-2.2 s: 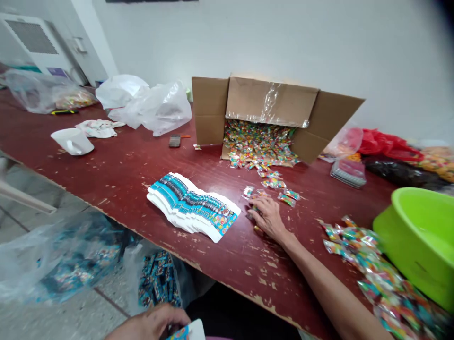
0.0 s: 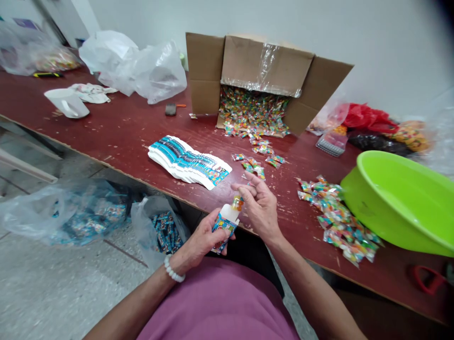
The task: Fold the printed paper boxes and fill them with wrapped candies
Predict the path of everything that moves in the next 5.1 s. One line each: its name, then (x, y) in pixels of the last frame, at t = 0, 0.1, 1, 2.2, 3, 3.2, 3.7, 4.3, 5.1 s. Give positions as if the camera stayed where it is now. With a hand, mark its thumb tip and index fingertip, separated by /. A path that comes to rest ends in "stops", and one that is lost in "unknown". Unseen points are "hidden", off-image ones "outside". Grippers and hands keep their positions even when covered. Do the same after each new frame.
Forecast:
blue printed paper box: (223, 230) (224, 228) (213, 232) (211, 236) (157, 229) (160, 227) hidden hidden hidden
blue printed paper box: (218, 176) (218, 176) (218, 176) (218, 176) (218, 176) (217, 175) (216, 174) (199, 226) (204, 219)
left hand: (233, 232)/(235, 219) (233, 233)/(234, 219) (214, 213)/(222, 212) (213, 213)/(225, 211) (152, 218)/(158, 215) (156, 215)/(160, 214) (158, 210)/(152, 202) (210, 237)/(220, 236) (210, 222)/(201, 201)
right hand: (239, 190)/(242, 175) (236, 192)/(240, 176) (225, 210)/(216, 203) (218, 226)/(216, 225) (223, 171)/(231, 162) (215, 174)/(229, 170) (225, 165)/(230, 168) (211, 202)/(210, 193) (212, 207)/(214, 203)

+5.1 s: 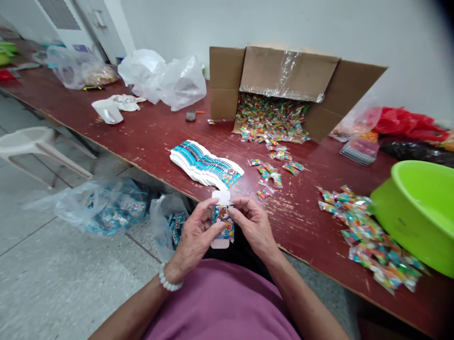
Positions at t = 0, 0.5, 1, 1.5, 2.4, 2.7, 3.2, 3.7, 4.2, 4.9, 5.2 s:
blue printed paper box: (222, 221) (221, 229) (220, 233) (223, 241) (215, 233) (213, 233) (214, 238) (213, 240) (212, 242) hidden hidden
blue printed paper box: (230, 177) (230, 177) (230, 177) (230, 177) (230, 177) (230, 177) (230, 177) (230, 177) (230, 177) (231, 176) (230, 188)
colorful wrapped candy: (266, 193) (266, 193) (266, 193) (266, 193) (228, 215) hidden hidden hidden hidden hidden hidden
left hand: (227, 224)/(218, 203) (224, 216)/(221, 207) (219, 211)/(231, 231) (227, 223)/(233, 221) (219, 237)/(222, 226) (218, 220)/(224, 220) (218, 213)/(223, 215) (215, 211)/(228, 212) (215, 222)/(224, 211) (184, 213)/(180, 203) (197, 199)/(197, 188)
right hand: (230, 209)/(231, 206) (231, 212)/(230, 213) (226, 212)/(227, 215) (234, 215)/(232, 219) (233, 209)/(236, 211) (233, 213)/(229, 218) (221, 222)/(224, 224) (217, 227)/(222, 226) (214, 240)/(213, 230) (228, 177)/(241, 172) (239, 175)/(243, 176)

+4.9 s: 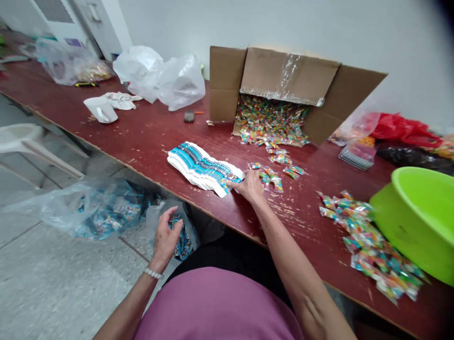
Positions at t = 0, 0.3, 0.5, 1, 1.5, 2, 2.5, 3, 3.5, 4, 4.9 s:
blue printed paper box: (231, 180) (230, 193) (221, 235) (219, 239) (227, 227) (227, 242) (222, 246) (222, 239) (225, 251) (195, 268) (223, 241)
left hand: (182, 219)/(178, 208) (197, 206)/(196, 194) (220, 232)/(235, 230) (237, 244)/(236, 242) (228, 228)/(213, 208) (228, 232)/(223, 222) (222, 220)/(229, 218) (222, 216)/(231, 216) (231, 239)/(231, 232) (191, 274)/(197, 264) (225, 220)/(234, 227)
right hand: (228, 182)/(241, 176) (241, 181)/(244, 182) (232, 205)/(233, 201) (231, 229)/(223, 214) (231, 215)/(235, 201) (233, 218)/(234, 220) (233, 222)/(231, 224) (228, 219)/(230, 221) (249, 205)/(247, 206) (273, 183)/(276, 184) (242, 221)/(239, 219)

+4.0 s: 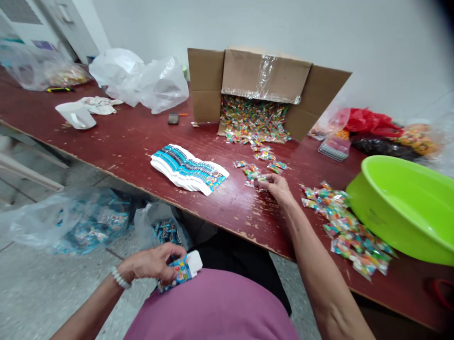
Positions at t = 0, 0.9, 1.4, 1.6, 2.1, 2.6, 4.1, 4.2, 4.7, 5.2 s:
blue printed paper box: (180, 270) (206, 239) (202, 247) (203, 245) (196, 248) hidden hidden hidden hidden hidden
blue printed paper box: (216, 179) (216, 179) (216, 179) (216, 179) (216, 179) (217, 181) (198, 223) (200, 221) (200, 233) (196, 242)
left hand: (177, 277)/(184, 267) (208, 218)/(219, 225) (203, 213)/(217, 220) (199, 212)/(219, 216) (199, 224)/(207, 216) (155, 222)/(155, 215) (212, 227)/(213, 224) (209, 226)/(206, 214) (203, 227)/(196, 217) (195, 216)/(204, 218)
right hand: (256, 180)/(260, 180) (223, 218)/(222, 217) (210, 231)/(208, 236) (209, 228)/(212, 233) (206, 231)/(203, 233) (212, 182)/(226, 177) (208, 214)/(206, 216) (210, 210)/(208, 212) (207, 213)/(210, 217) (205, 215)/(203, 217)

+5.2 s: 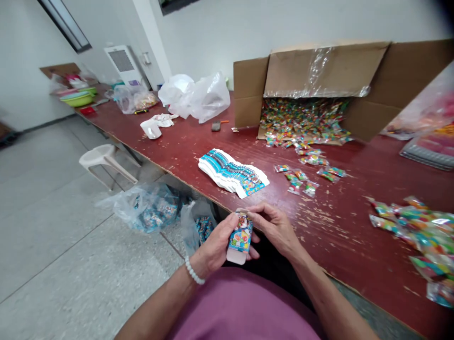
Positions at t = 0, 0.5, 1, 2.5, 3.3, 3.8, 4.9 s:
blue printed paper box: (240, 237) (244, 234) (246, 240) (255, 236) (246, 241) (247, 239) hidden
colorful wrapped candy: (310, 189) (310, 189) (310, 189) (263, 225) hidden hidden hidden
left hand: (239, 213)/(246, 217) (240, 212)/(253, 236) (251, 224)/(253, 221) (258, 224)/(264, 224) (248, 212)/(262, 218) (248, 211)/(262, 219) (207, 206)/(205, 198)
right hand: (249, 214)/(246, 216) (248, 213)/(249, 216) (268, 208)/(264, 209) (268, 227)/(265, 228) (256, 232)/(252, 233) (256, 225)/(255, 229) unknown

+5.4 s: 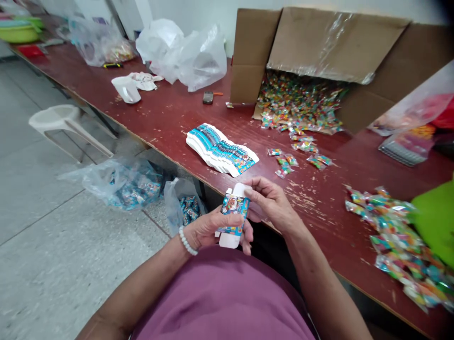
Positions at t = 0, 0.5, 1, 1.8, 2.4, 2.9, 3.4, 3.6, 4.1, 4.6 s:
blue printed paper box: (233, 215) (236, 210) (245, 209) (234, 220) (236, 218) (234, 217) (231, 224) (226, 231) (204, 222) (228, 215)
colorful wrapped candy: (282, 173) (282, 173) (282, 173) (282, 173) (282, 173) (282, 173) (282, 173) (282, 172) (282, 170) (289, 183)
left hand: (245, 221)/(253, 226) (255, 215)/(250, 217) (244, 211)/(233, 189) (231, 195)/(243, 211) (236, 197)/(247, 201) (237, 198)/(245, 194) (235, 206)/(239, 202) (228, 220)/(227, 216) (205, 234)/(215, 222) (234, 224)/(238, 210)
right hand: (244, 190)/(242, 189) (246, 200)/(241, 203) (251, 195)/(252, 191) (243, 200)/(240, 206) (243, 199)/(243, 205) (241, 201)/(246, 207) (244, 183)/(242, 182) (247, 161)/(257, 155) (278, 166)/(283, 161) (284, 176)/(287, 175)

